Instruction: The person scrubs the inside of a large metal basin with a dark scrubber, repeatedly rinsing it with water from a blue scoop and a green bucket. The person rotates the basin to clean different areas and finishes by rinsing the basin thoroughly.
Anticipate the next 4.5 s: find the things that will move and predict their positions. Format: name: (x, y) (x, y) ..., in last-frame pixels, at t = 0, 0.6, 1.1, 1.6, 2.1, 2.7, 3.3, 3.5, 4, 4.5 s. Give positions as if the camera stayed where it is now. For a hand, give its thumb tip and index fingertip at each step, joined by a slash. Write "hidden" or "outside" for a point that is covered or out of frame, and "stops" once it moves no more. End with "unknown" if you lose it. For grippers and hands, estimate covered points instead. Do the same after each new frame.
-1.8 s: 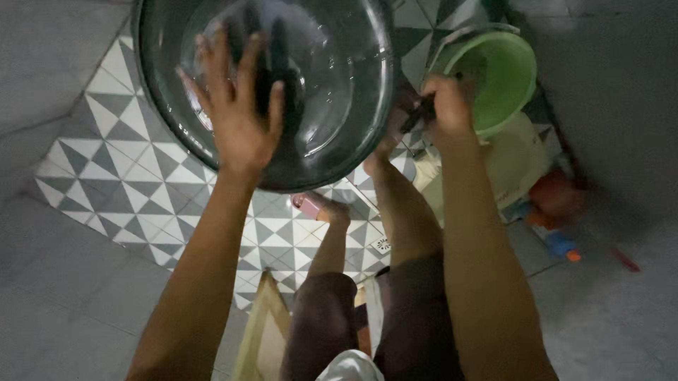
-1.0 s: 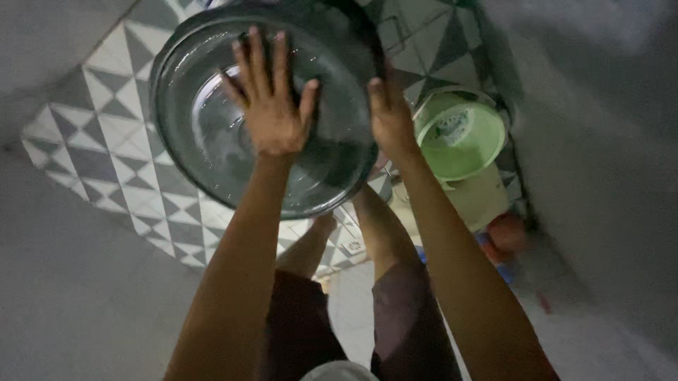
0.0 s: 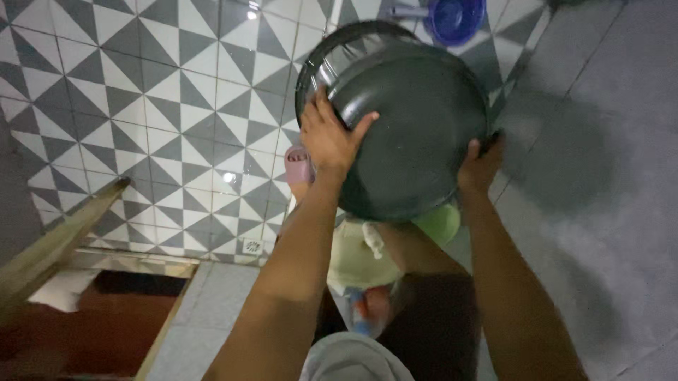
large dark basin: (394, 122) (397, 112) (371, 89) (351, 87) (355, 81) (357, 93) (356, 89) (363, 87) (351, 88) (351, 84)
dark scrubber: (489, 143) (500, 147) (443, 2) (306, 50) (307, 46) (319, 62) (314, 66) (325, 57) (308, 85) (310, 87)
left hand: (376, 116)/(318, 87) (387, 114)/(329, 86) (366, 101)/(310, 77) (321, 76)/(276, 100) (325, 53)/(283, 89) (334, 60)/(289, 101) (328, 58)/(278, 104) (331, 61)/(287, 105) (321, 58)/(288, 112) (313, 55)/(281, 105)
right hand: (472, 137)/(501, 131) (474, 135)/(507, 122) (445, 21)/outside (313, 56)/(305, 44) (308, 37)/(311, 36) (318, 57)/(321, 56) (305, 64)/(320, 57) (324, 52)/(327, 50) (305, 87)/(309, 86) (306, 87)/(310, 86)

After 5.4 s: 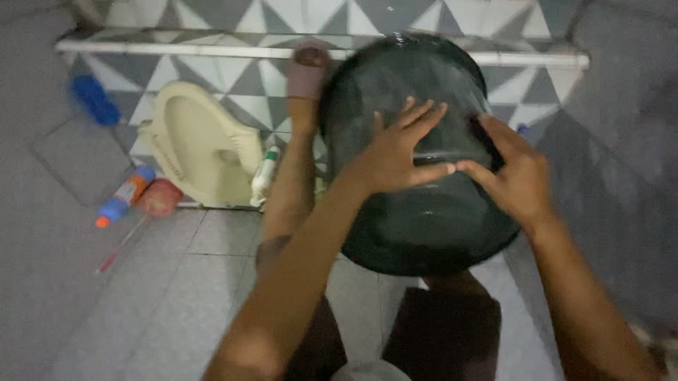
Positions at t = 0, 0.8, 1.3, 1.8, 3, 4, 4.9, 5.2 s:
large dark basin: (418, 157) (449, 197) (449, 197) (449, 197) (449, 197) (449, 197) (407, 174) (405, 176)
dark scrubber: (482, 129) (517, 149) (541, 162) (539, 78) hidden (357, 61) (443, 153) (450, 134)
green plastic bucket: hidden (306, 254) (248, 256) outside outside outside stops
green scouring pad: hidden hidden hidden outside (333, 7) (298, 22) hidden hidden
left hand: (445, 164)/(431, 100) (309, 224)/(319, 231) (284, 245)/(287, 254) (298, 60)/(298, 28) (360, 40)/(360, 41) (288, 27)/(284, 9) (413, 165)/(419, 126) (411, 167)/(421, 127)

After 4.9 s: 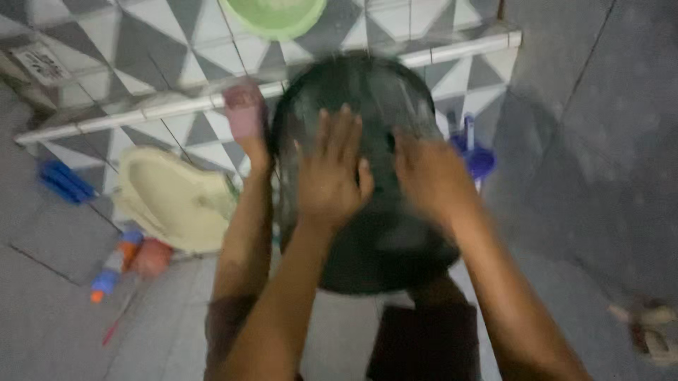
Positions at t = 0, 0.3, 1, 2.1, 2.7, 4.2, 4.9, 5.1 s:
large dark basin: (369, 175) (367, 177) (360, 161) (364, 169) (353, 161) (343, 158) (351, 161) (346, 154)
dark scrubber: (394, 143) (395, 123) (391, 118) (366, 99) (370, 103) (383, 119) (372, 107) (388, 124)
left hand: (362, 162)/(356, 122) (362, 165)/(359, 123) (363, 155)/(344, 104) (365, 170)/(343, 119) (360, 162)/(340, 109) (358, 154)/(333, 99) (353, 157)/(331, 107) (353, 149)/(329, 102)
right hand: (400, 147)/(401, 141) (392, 119)/(394, 124) (389, 116)/(392, 114) (367, 99)/(382, 107) (372, 109)/(376, 112) (384, 119)/(382, 111) (379, 107)/(372, 105) (394, 127)/(386, 113)

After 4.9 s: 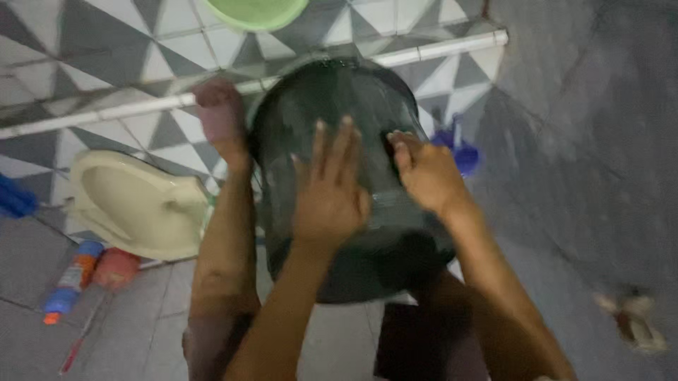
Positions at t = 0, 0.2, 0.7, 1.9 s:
large dark basin: (350, 182) (346, 172) (349, 197) (336, 193)
dark scrubber: (393, 146) (402, 171) (404, 170) (369, 138)
right hand: (401, 152)/(394, 141) (408, 180)/(405, 157) (403, 161)/(398, 144) (367, 145)/(366, 132)

